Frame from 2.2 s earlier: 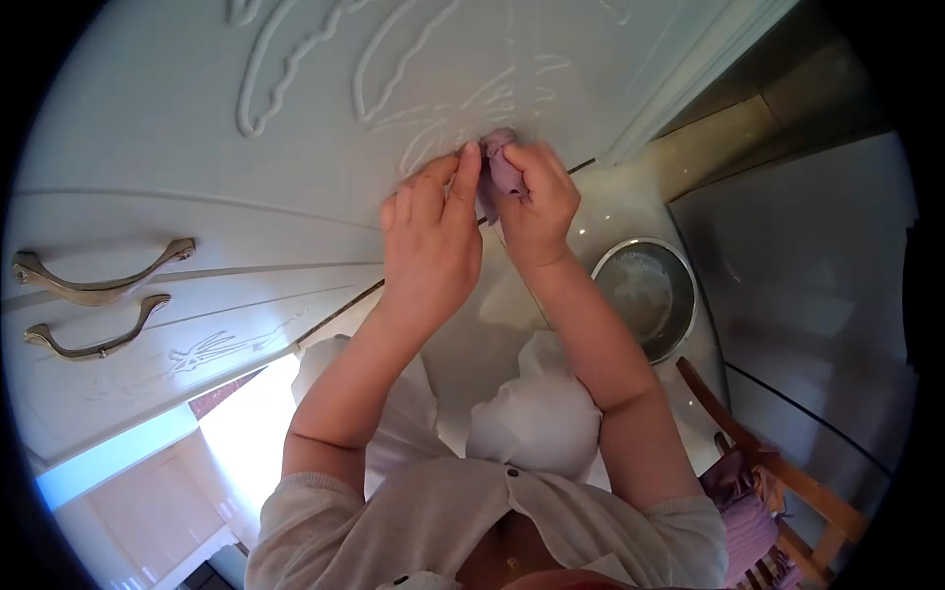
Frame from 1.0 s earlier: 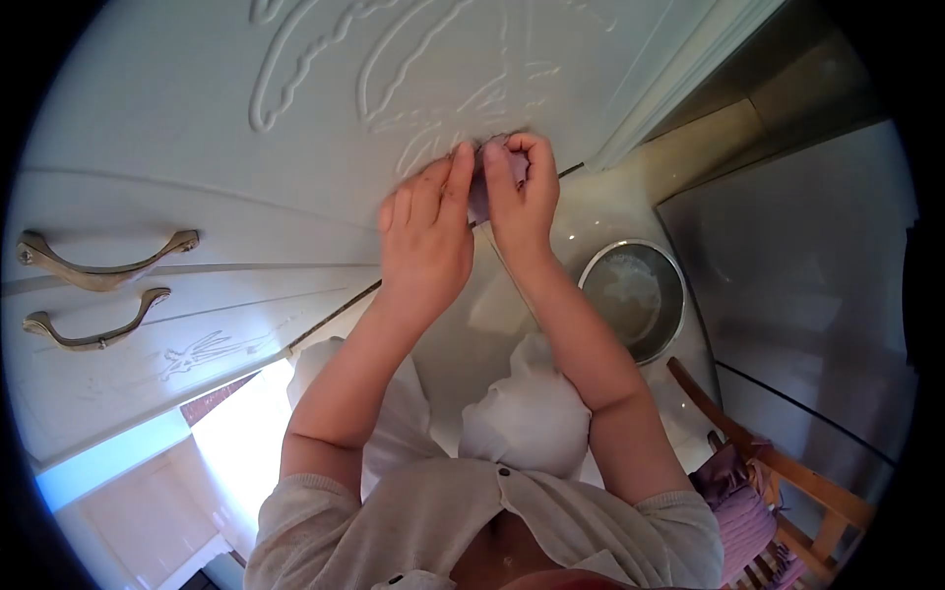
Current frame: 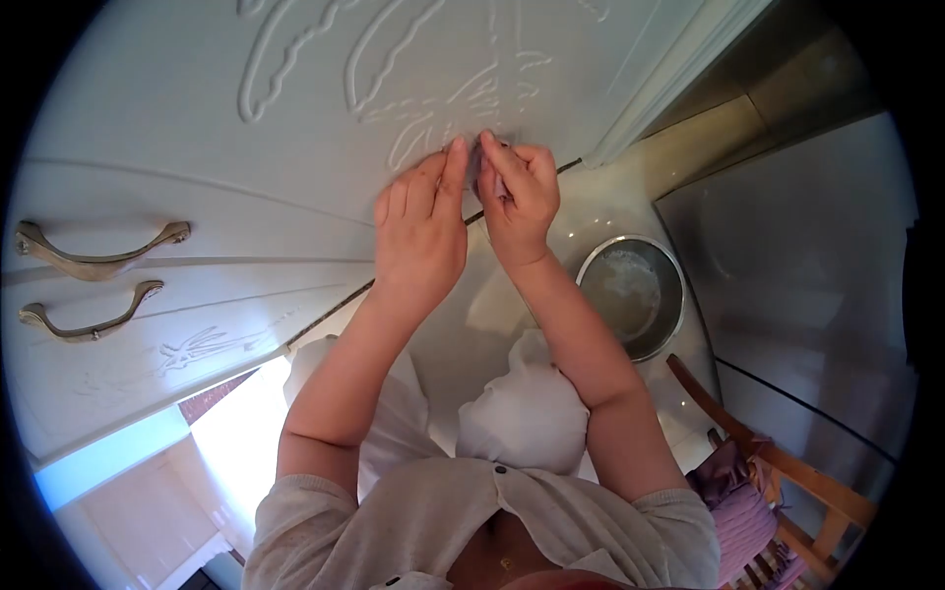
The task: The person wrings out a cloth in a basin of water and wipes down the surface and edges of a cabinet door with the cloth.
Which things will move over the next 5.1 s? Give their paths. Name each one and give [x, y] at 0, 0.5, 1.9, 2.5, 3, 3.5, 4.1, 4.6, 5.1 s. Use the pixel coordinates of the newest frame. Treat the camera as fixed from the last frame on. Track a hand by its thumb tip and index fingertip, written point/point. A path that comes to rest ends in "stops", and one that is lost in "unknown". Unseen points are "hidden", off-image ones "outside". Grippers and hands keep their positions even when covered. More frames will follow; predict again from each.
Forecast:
purple cleaning cloth: [495, 177] [496, 176] [498, 174] [499, 177] [484, 187] [499, 158] [497, 166] [498, 163] [495, 171]
right hand: [484, 161]/[484, 137] [483, 161]/[482, 133] [484, 163]/[483, 134] [481, 157]/[483, 133] [488, 160]/[485, 139] [490, 136]/[504, 125] [492, 139]/[508, 136] [490, 133]/[505, 132] [487, 129]/[499, 132]

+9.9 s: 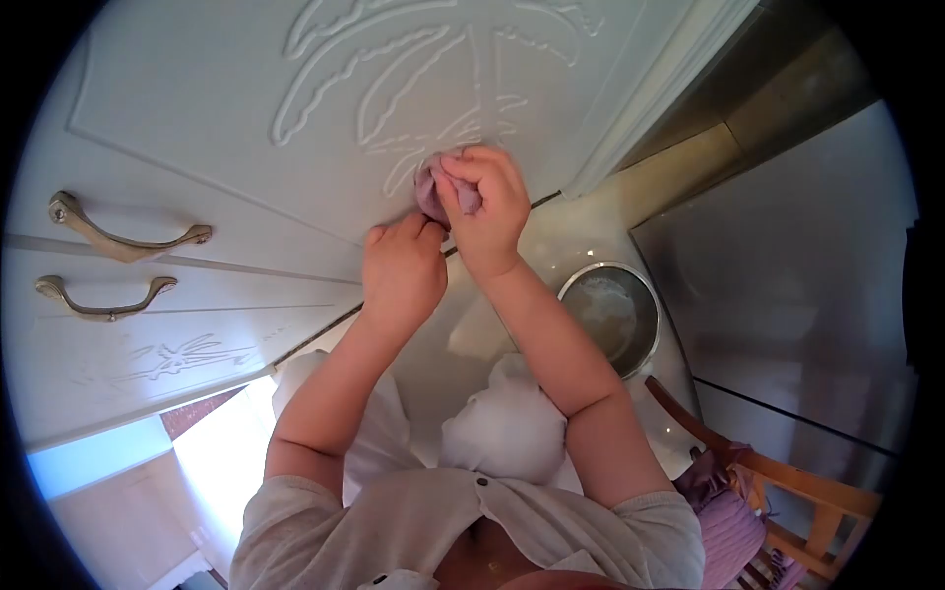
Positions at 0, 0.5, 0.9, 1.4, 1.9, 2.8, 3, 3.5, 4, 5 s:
purple cleaning cloth: [442, 189] [422, 205] [424, 204] [417, 188] [456, 192] [493, 199] [516, 153] [535, 171] [576, 122] [536, 192]
left hand: [430, 252]/[436, 240] [424, 252]/[426, 238] [412, 252]/[418, 238] [402, 247]/[408, 229] [400, 249]/[411, 235] [401, 241]/[418, 227] [405, 244]/[418, 228] [453, 228]/[479, 204] [498, 196]/[531, 144] [501, 183]/[534, 140]
right hand: [438, 173]/[453, 161] [414, 189]/[425, 183] [420, 189]/[429, 179] [412, 173]/[425, 162] [457, 172]/[460, 166] [493, 178]/[503, 173] [513, 152]/[527, 128] [516, 178]/[544, 151] [533, 133]/[577, 105] [552, 185]/[567, 178]

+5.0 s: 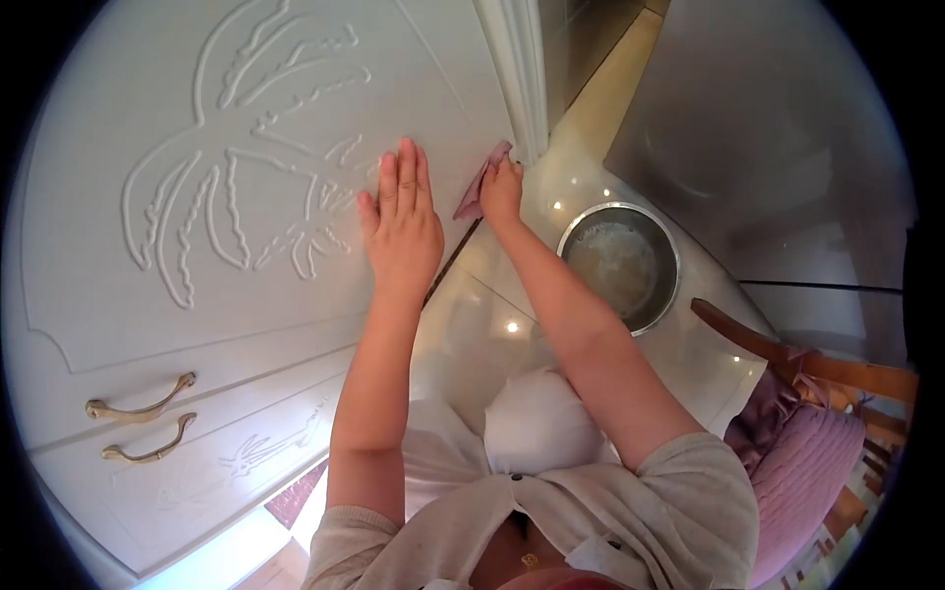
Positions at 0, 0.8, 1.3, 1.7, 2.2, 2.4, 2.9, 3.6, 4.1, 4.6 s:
purple cleaning cloth: [481, 180] [466, 149] [506, 133] [453, 62] [469, 31] [481, 77] [492, 183] [482, 204] [445, 232] [464, 221]
left hand: [414, 205]/[415, 151] [403, 208]/[392, 164] [409, 202]/[395, 159] [411, 202]/[389, 163] [412, 203]/[395, 161] [411, 202]/[395, 160] [409, 201]/[393, 161] [412, 199]/[397, 157] [410, 201]/[397, 158] [406, 209]/[406, 165]
right hand: [492, 166]/[505, 151] [463, 170]/[473, 145] [500, 140]/[512, 125] [454, 93]/[458, 67] [463, 66]/[477, 35] [473, 103]/[489, 75] [486, 186]/[501, 173] [483, 203]/[490, 191] [447, 239]/[452, 215] [468, 229]/[468, 213]

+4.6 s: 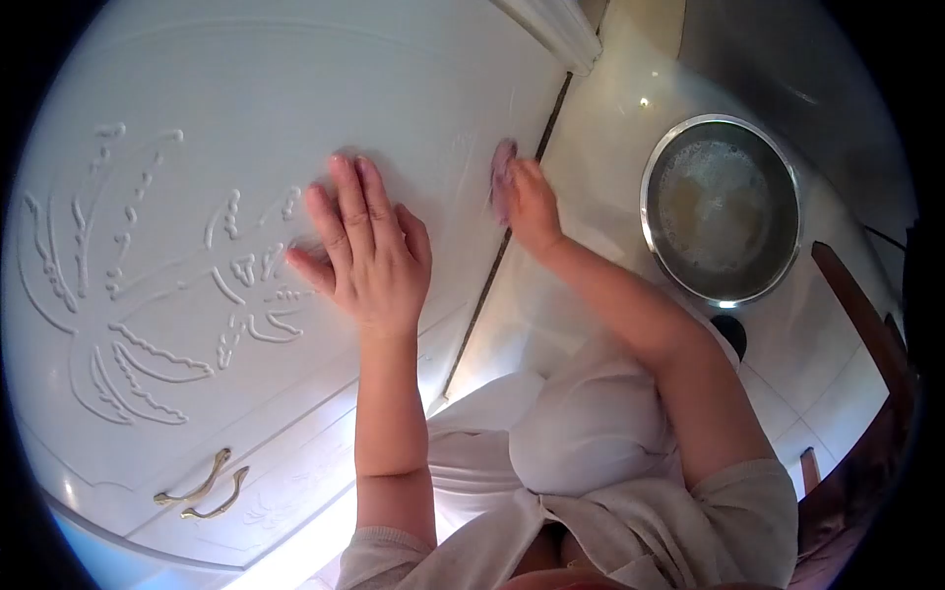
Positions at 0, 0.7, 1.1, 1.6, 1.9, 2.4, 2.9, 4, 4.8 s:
purple cleaning cloth: [503, 176] [510, 160] [470, 169] [460, 225] [456, 213] [449, 190] [456, 197] [455, 184] [470, 193]
left hand: [387, 213]/[356, 163] [451, 307]/[426, 257] [447, 299]/[424, 252] unknown
right hand: [511, 185]/[507, 165] [518, 167]/[515, 153] [479, 181]/[475, 156] [469, 245]/[464, 222] [462, 239]/[453, 214] [464, 212]/[449, 184] [455, 225]/[458, 189] [463, 200]/[455, 177] [482, 215]/[473, 193]

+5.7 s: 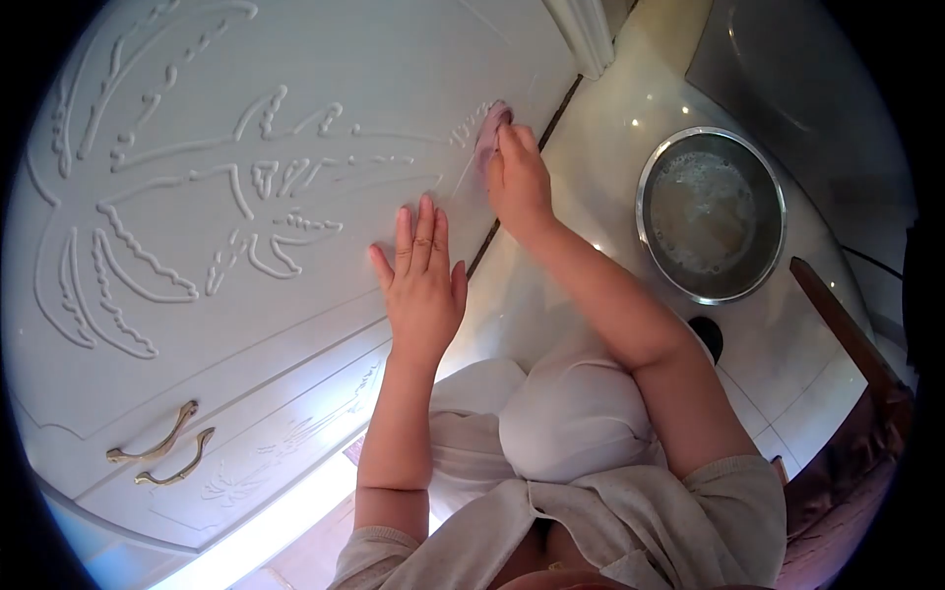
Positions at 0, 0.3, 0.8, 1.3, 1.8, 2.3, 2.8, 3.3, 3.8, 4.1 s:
purple cleaning cloth: [493, 131] [483, 114] [349, 113] [449, 150] [511, 138] [484, 151] [394, 208] [357, 251] [426, 237] [429, 235]
left hand: [454, 265]/[439, 212] [454, 267]/[438, 213] [451, 274]/[431, 225] [450, 282]/[432, 231] [459, 272]/[443, 219] [444, 290]/[447, 245] [374, 304]/[377, 283] [361, 318]/[345, 300] [362, 323]/[337, 303] [447, 302]/[429, 252]
right hand: [493, 155]/[497, 124] [483, 140]/[487, 99] [368, 158]/[346, 107] [457, 172]/[447, 144] [516, 147]/[519, 121] [483, 185]/[487, 154] [420, 250]/[399, 201] [374, 284]/[355, 254] [434, 257]/[430, 233] [433, 261]/[430, 230]

